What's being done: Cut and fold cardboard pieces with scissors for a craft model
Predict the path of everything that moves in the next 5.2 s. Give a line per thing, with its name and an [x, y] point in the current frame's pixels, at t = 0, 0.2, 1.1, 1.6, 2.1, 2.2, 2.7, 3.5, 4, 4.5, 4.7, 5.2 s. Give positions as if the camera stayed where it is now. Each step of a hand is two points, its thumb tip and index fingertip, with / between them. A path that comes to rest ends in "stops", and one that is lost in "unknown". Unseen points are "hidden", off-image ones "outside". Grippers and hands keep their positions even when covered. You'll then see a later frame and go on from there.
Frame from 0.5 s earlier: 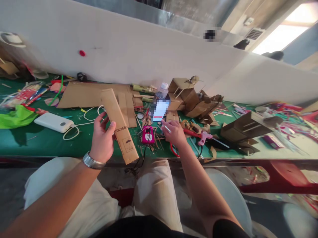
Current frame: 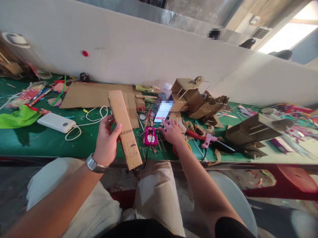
creased cardboard panel: [125, 130] [125, 130] [132, 145] [130, 144] [130, 144] [130, 144] [127, 141] [130, 142] [127, 139] [126, 137] stops
red and yellow scissors: [181, 147] [181, 147] [181, 147] [181, 147] [181, 147] [181, 147] [181, 147] [175, 140] [178, 146] [160, 161] [156, 160] [155, 158]
left hand: [123, 122]/[115, 116] [122, 122]/[115, 117] [138, 136]/[130, 125] [140, 138]/[125, 121] [140, 139]/[124, 120] [139, 139]/[124, 120] [132, 130]/[121, 119] [124, 124]/[121, 120] [126, 124]/[121, 120] [124, 123]/[120, 120] stops
right hand: [160, 126]/[162, 119] [160, 126]/[162, 119] [161, 126]/[162, 118] [161, 126]/[162, 118] [161, 126]/[162, 118] [161, 126]/[162, 118] [166, 124]/[165, 121] [178, 146]/[177, 135] [173, 147]/[172, 134] [154, 170]/[152, 145] [155, 164]/[150, 145] [158, 161]/[149, 148]

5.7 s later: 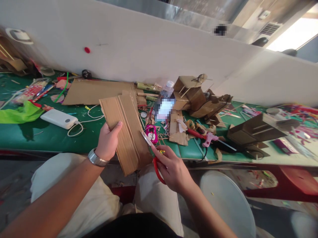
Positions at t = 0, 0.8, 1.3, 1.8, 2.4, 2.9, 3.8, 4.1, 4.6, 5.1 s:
creased cardboard panel: [126, 135] [127, 135] [127, 137] [128, 136] [128, 136] [129, 138] [131, 140] stops
red and yellow scissors: [155, 156] [162, 163] [165, 160] [159, 168] stops
left hand: [123, 121]/[120, 118] [123, 120]/[120, 116] [124, 120]/[121, 116] [124, 121]/[121, 117] [124, 121]/[121, 117] [126, 122]/[123, 117] [128, 124]/[125, 119] stops
right hand: [159, 160]/[149, 146] [160, 164]/[154, 146] [161, 159]/[159, 144] [153, 165]/[150, 151] [153, 166]/[150, 150] [153, 166]/[151, 152] [152, 165]/[150, 152] stops

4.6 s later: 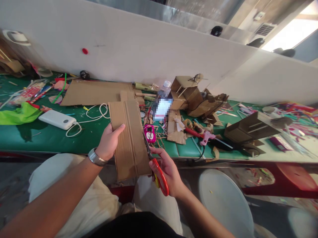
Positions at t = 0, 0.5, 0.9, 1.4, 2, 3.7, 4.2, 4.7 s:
creased cardboard panel: [129, 139] [129, 140] [136, 149] [135, 146] [138, 151] [138, 152] [143, 156] [144, 156]
red and yellow scissors: [156, 165] [156, 165] [158, 162] [157, 162] [159, 160] hidden [162, 157] [163, 157]
left hand: [126, 123]/[124, 119] [127, 124]/[125, 118] [135, 131]/[134, 126] [134, 129]/[132, 126] [138, 133]/[137, 128] [139, 135]/[139, 129] [142, 139]/[143, 136] [142, 139]/[144, 139]
right hand: [149, 161]/[148, 151] [148, 161]/[148, 150] [153, 157]/[150, 143] [152, 157]/[149, 143] [155, 157]/[153, 141] unknown

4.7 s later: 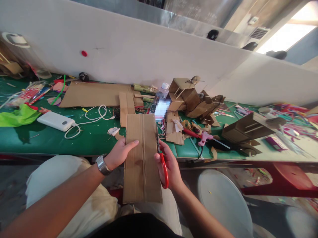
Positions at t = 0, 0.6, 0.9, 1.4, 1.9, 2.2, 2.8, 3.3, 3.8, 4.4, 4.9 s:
creased cardboard panel: [143, 157] [142, 157] [142, 157] [144, 157] [144, 156] [144, 155] [144, 156] [144, 155] [140, 150] [120, 131] [118, 126]
red and yellow scissors: [161, 157] [162, 157] [162, 156] [163, 155] [164, 155] [163, 154] [164, 153] [163, 151] [160, 144] [138, 120] [135, 114]
left hand: [141, 140]/[143, 140] [141, 140]/[144, 139] [141, 140]/[143, 138] [142, 142]/[144, 137] [142, 142]/[145, 137] [142, 143]/[144, 138] [143, 144]/[146, 139] [142, 143]/[145, 139] [139, 141]/[143, 136] [119, 126]/[122, 123] [116, 119]/[119, 117]
right hand: [155, 153]/[154, 141] [155, 152]/[154, 141] [155, 152]/[154, 140] [156, 151]/[156, 139] [156, 150]/[156, 139] [155, 149]/[156, 139] [157, 148]/[157, 139] [153, 146]/[157, 135] [151, 139]/[155, 125] [125, 118]/[125, 108] [119, 115]/[124, 99]

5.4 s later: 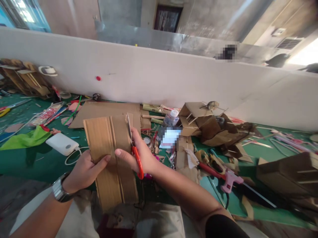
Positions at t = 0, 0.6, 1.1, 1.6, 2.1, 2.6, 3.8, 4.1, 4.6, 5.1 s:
creased cardboard panel: [112, 161] [124, 144] [125, 159] [129, 162] [133, 165] [127, 158] [130, 164] stops
red and yellow scissors: [135, 148] [150, 138] [143, 138] [144, 138] [146, 137] [145, 137] [146, 136] [144, 135] [148, 133] [151, 131]
left hand: [111, 155]/[114, 147] [124, 142]/[128, 136] [122, 146]/[125, 141] [125, 149]/[129, 143] [127, 148]/[130, 144] [126, 149]/[128, 145] [126, 149]/[130, 145] [125, 149]/[129, 145] [127, 151]/[130, 147] [127, 150]/[130, 148]
right hand: [113, 153]/[121, 127] [129, 138]/[138, 113] [125, 136]/[136, 116] [126, 137]/[135, 116] [130, 130]/[138, 117] [127, 136]/[135, 118] [130, 130]/[136, 117] [130, 133]/[137, 116] [133, 128]/[138, 118] [140, 124]/[143, 113]

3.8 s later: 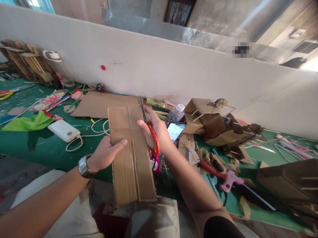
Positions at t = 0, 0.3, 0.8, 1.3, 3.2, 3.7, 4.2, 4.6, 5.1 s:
creased cardboard panel: [131, 154] [130, 152] [131, 155] [130, 152] hidden [98, 109] [107, 113] [112, 116] [105, 112]
red and yellow scissors: [150, 128] [149, 127] [152, 125] [156, 122] [144, 127] [141, 137] [140, 136] [139, 137] [144, 139]
narrow cardboard strip: [140, 111] [140, 111] [140, 111] [140, 111] [140, 111] [132, 125] stops
right hand: [134, 119]/[141, 108] [134, 122]/[142, 107] [138, 117]/[143, 109] [146, 113]/[148, 104] [131, 124]/[133, 123] [128, 134]/[135, 135] [126, 134]/[135, 138] [125, 136]/[133, 139] [128, 136]/[139, 139]

